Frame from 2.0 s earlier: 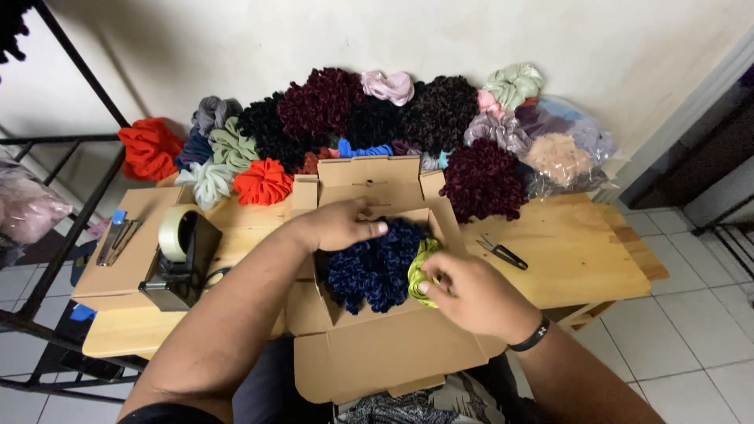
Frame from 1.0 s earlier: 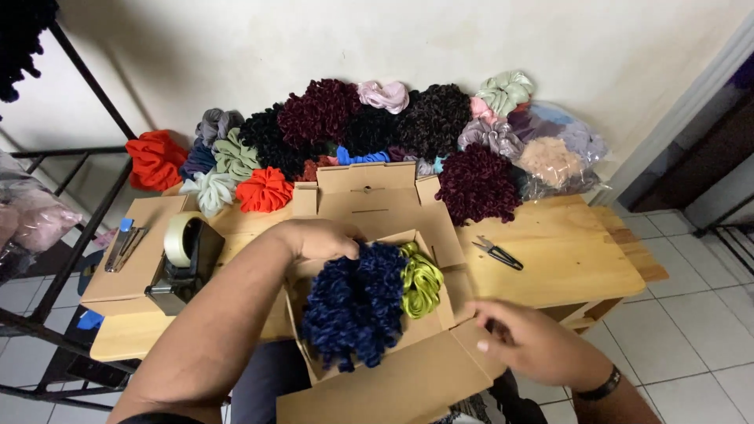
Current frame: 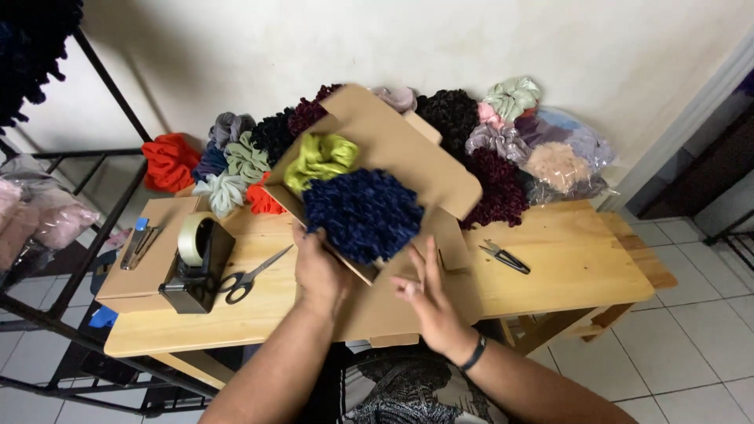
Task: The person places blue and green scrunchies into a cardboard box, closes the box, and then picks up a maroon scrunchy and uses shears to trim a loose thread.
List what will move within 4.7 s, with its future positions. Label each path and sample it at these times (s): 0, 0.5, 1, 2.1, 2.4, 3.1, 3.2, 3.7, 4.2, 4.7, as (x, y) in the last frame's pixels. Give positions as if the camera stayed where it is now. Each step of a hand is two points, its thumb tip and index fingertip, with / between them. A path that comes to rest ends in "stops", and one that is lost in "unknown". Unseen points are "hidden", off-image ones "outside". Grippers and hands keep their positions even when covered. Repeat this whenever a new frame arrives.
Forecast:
navy blue fluffy scrunchie: (364, 214) (417, 264) (390, 277) (400, 289) (404, 291) (403, 304) (403, 305) (407, 307) (403, 296) (395, 297)
lime green satin scrunchie: (320, 161) (350, 259) (345, 268) (341, 267) (330, 279) (340, 285) (339, 289) (334, 290) (340, 300) (335, 288)
small cardboard mailer box: (359, 200) (393, 266) (390, 279) (390, 296) (391, 298) (397, 302) (397, 302) (396, 303) (391, 300) (388, 299)
left hand: (323, 237)/(310, 209) (330, 273)/(332, 256) (338, 292)/(329, 260) (400, 316)/(393, 255) (388, 318)/(394, 266) (404, 367)/(400, 275) (396, 346)/(398, 283) (403, 358)/(397, 284) (363, 346)/(320, 276) (330, 300)/(317, 266)
right hand: (414, 281)/(434, 238) (455, 250)/(442, 220) (366, 279)/(360, 240) (391, 301)/(392, 262) (402, 333)/(403, 267) (393, 356)/(400, 266) (402, 342)/(404, 285) (413, 341)/(405, 282) (430, 323)/(445, 264) (448, 291)/(452, 254)

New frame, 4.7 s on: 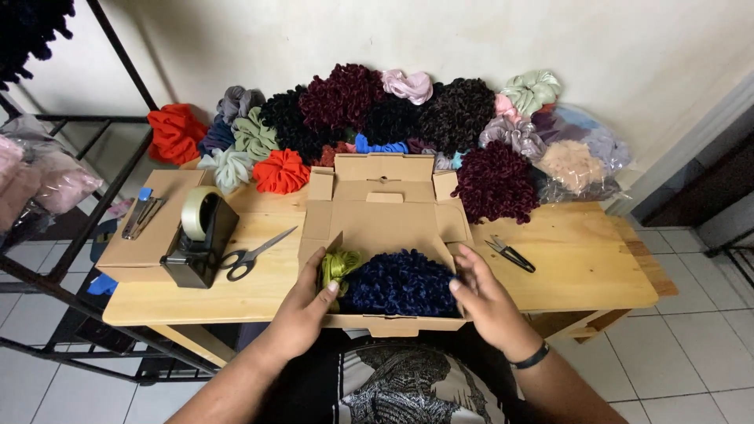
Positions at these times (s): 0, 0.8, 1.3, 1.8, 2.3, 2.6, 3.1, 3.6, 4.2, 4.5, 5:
navy blue fluffy scrunchie: (401, 285) (416, 330) (417, 328) (417, 327) (415, 324) (402, 256) (403, 252) (402, 252) (402, 251) (403, 258) (405, 267)
lime green satin scrunchie: (339, 271) (349, 319) (345, 333) (344, 325) (344, 321) (341, 255) (341, 250) (340, 250) (339, 250) (339, 257) (344, 264)
small cardboard mailer box: (392, 286) (402, 320) (401, 320) (400, 321) (404, 315) (389, 248) (391, 250) (390, 250) (389, 249) (391, 257) (394, 264)
left hand: (334, 283)/(322, 248) (322, 288)/(323, 289) (334, 300)/(346, 259) (272, 291)/(321, 281) (321, 298)/(335, 264) (322, 236)/(323, 208) (322, 236)/(326, 217) (312, 224)/(321, 214) (319, 216)/(326, 218) (319, 230)/(331, 226) (317, 249)/(331, 233)
right hand: (454, 283)/(461, 245) (480, 292)/(465, 290) (471, 287)/(470, 262) (540, 294)/(480, 274) (483, 323)/(471, 316) (469, 243)/(464, 227) (455, 234)/(448, 211) (453, 233)/(447, 214) (442, 224)/(441, 206) (466, 240)/(457, 229) (449, 250)/(452, 208)

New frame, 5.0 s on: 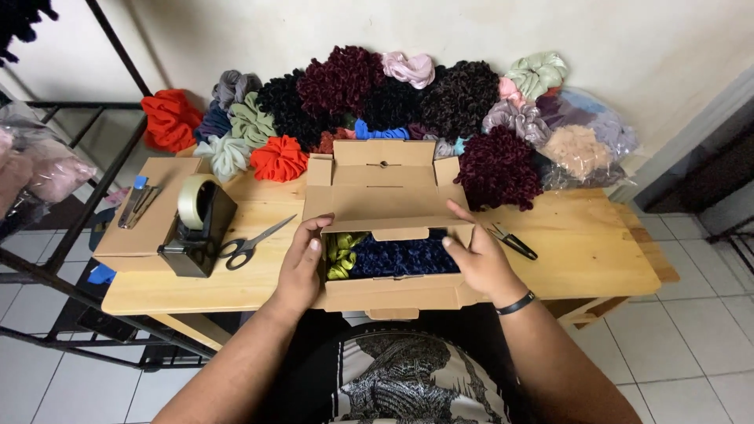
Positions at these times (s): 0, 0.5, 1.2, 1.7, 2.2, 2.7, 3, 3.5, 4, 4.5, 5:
small cardboard mailer box: (392, 254) (396, 248) (400, 252) (398, 250) (397, 251) (397, 251) (397, 251) (398, 253) (393, 252) (391, 252) (438, 236)
black thread snips: (514, 243) (514, 243) (514, 243) (514, 243) (514, 243) (514, 243) (514, 243) (491, 247) (484, 252) stops
left hand: (314, 240)/(328, 223) (325, 244)/(331, 224) (367, 275)/(364, 251) (377, 280)/(380, 261) (385, 270)/(386, 258) (386, 273)/(385, 273) (379, 289)/(387, 273) (362, 298)/(353, 240) (350, 291)/(345, 243) (342, 287)/(337, 226) (327, 246)/(325, 206)
right hand: (449, 240)/(452, 198) (454, 237)/(445, 203) (462, 258)/(454, 226) (462, 266)/(454, 248) (430, 267)/(430, 252) (427, 271)/(426, 270) (448, 280)/(435, 269) (491, 257)/(487, 243) (439, 290)/(423, 265) (440, 297)/(439, 259) (491, 284)/(501, 254)

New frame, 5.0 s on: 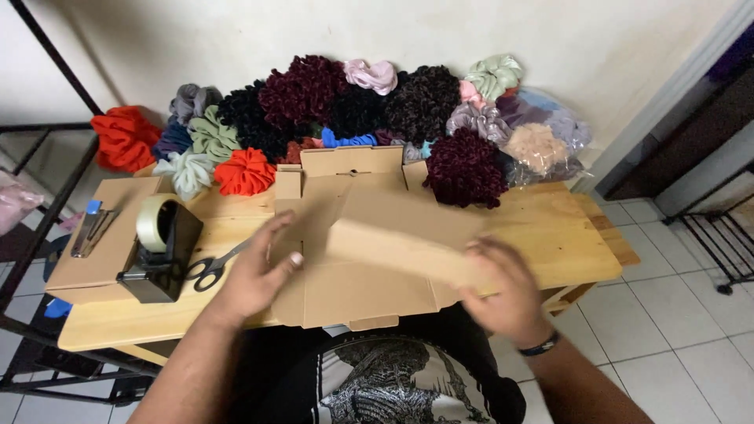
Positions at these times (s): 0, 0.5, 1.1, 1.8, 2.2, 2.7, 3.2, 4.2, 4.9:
small cardboard mailer box: (409, 239) (576, 236) (583, 238) stops
black thread snips: (456, 251) (456, 251) (456, 251) (456, 251) (456, 251) (455, 244) (461, 246) (474, 244) (478, 244)
left hand: (297, 258)/(293, 218) (265, 240)/(268, 235) (266, 244)/(267, 237) (266, 246)/(268, 239) (268, 246)/(268, 239) (278, 251)/(275, 240) stops
right hand: (464, 283)/(471, 252) (575, 292)/(589, 269) (532, 252)/(551, 223) (554, 249)/(559, 225) (477, 262)/(477, 243) (450, 252)/(452, 234) (456, 251)/(457, 238) (471, 246)/(475, 230) (491, 235)/(488, 230)

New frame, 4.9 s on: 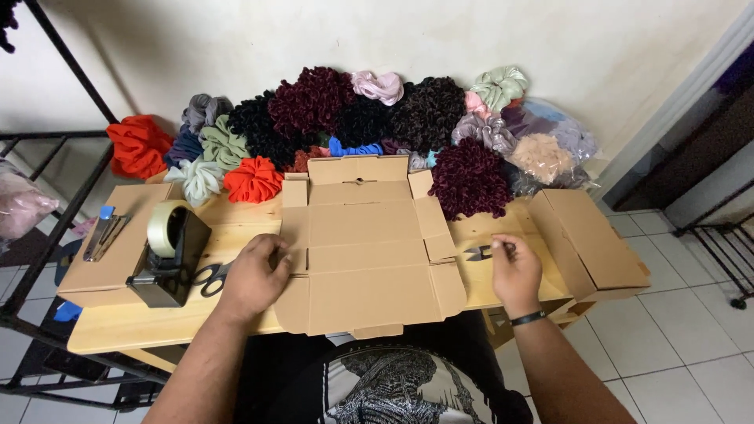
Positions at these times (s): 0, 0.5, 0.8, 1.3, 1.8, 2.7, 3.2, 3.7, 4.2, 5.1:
black thread snips: (485, 252) (485, 201) (503, 220) (516, 205) (472, 230) (485, 233) (494, 230) (439, 218) (402, 223) (401, 230)
maroon fluffy scrunchie: (470, 180) (470, 180) (468, 179) (470, 159) (323, 210) (348, 186) (343, 188) (336, 172) (332, 190) (340, 210)
grey-lilac satin scrunchie: (483, 133) (483, 133) (483, 133) (483, 133) (483, 133) (477, 186) (480, 186) (480, 194) stops
left hand: (287, 259)/(285, 248) (287, 262)/(285, 249) (289, 262)/(286, 251) (288, 261)/(285, 251) (289, 258)/(285, 245) (344, 211)/(336, 204) (331, 179)/(329, 177) (336, 168)/(336, 164) (324, 185)/(315, 167) (310, 196)/(323, 181)
right hand: (498, 243)/(495, 238) (519, 181)/(501, 188) (501, 182)/(497, 189) (526, 148)/(524, 170) (458, 193)/(453, 186) (477, 200)/(473, 198) (491, 198)/(499, 189) (432, 195)/(423, 185) (393, 212)/(393, 202) (407, 213)/(391, 217)

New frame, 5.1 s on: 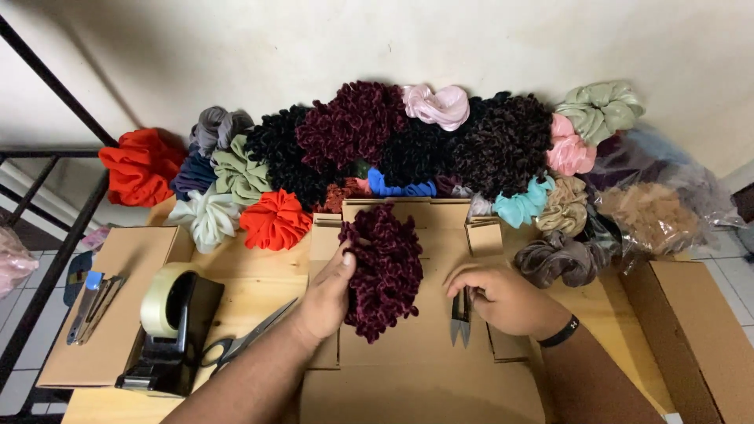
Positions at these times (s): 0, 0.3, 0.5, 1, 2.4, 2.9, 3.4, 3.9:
black thread snips: (461, 316) (447, 305) (463, 255) (422, 294) (438, 278) (437, 289) stops
maroon fluffy scrunchie: (381, 270) (380, 265) (379, 266) (389, 262) (395, 272) (396, 267) (390, 271) (386, 263)
left hand: (345, 253)/(360, 228) (374, 270)/(370, 226) (386, 289)/(377, 250) (404, 317)/(410, 261) (414, 322)/(390, 320) (409, 321)/(414, 261) (400, 303)/(399, 254) (400, 302)/(410, 251)
right hand: (470, 292)/(448, 295) (453, 298)/(445, 296) (465, 275)/(471, 282) (426, 300)/(411, 306) (445, 284)/(417, 268) (440, 292)/(416, 276) (439, 302)/(414, 280) (446, 292)/(424, 292)

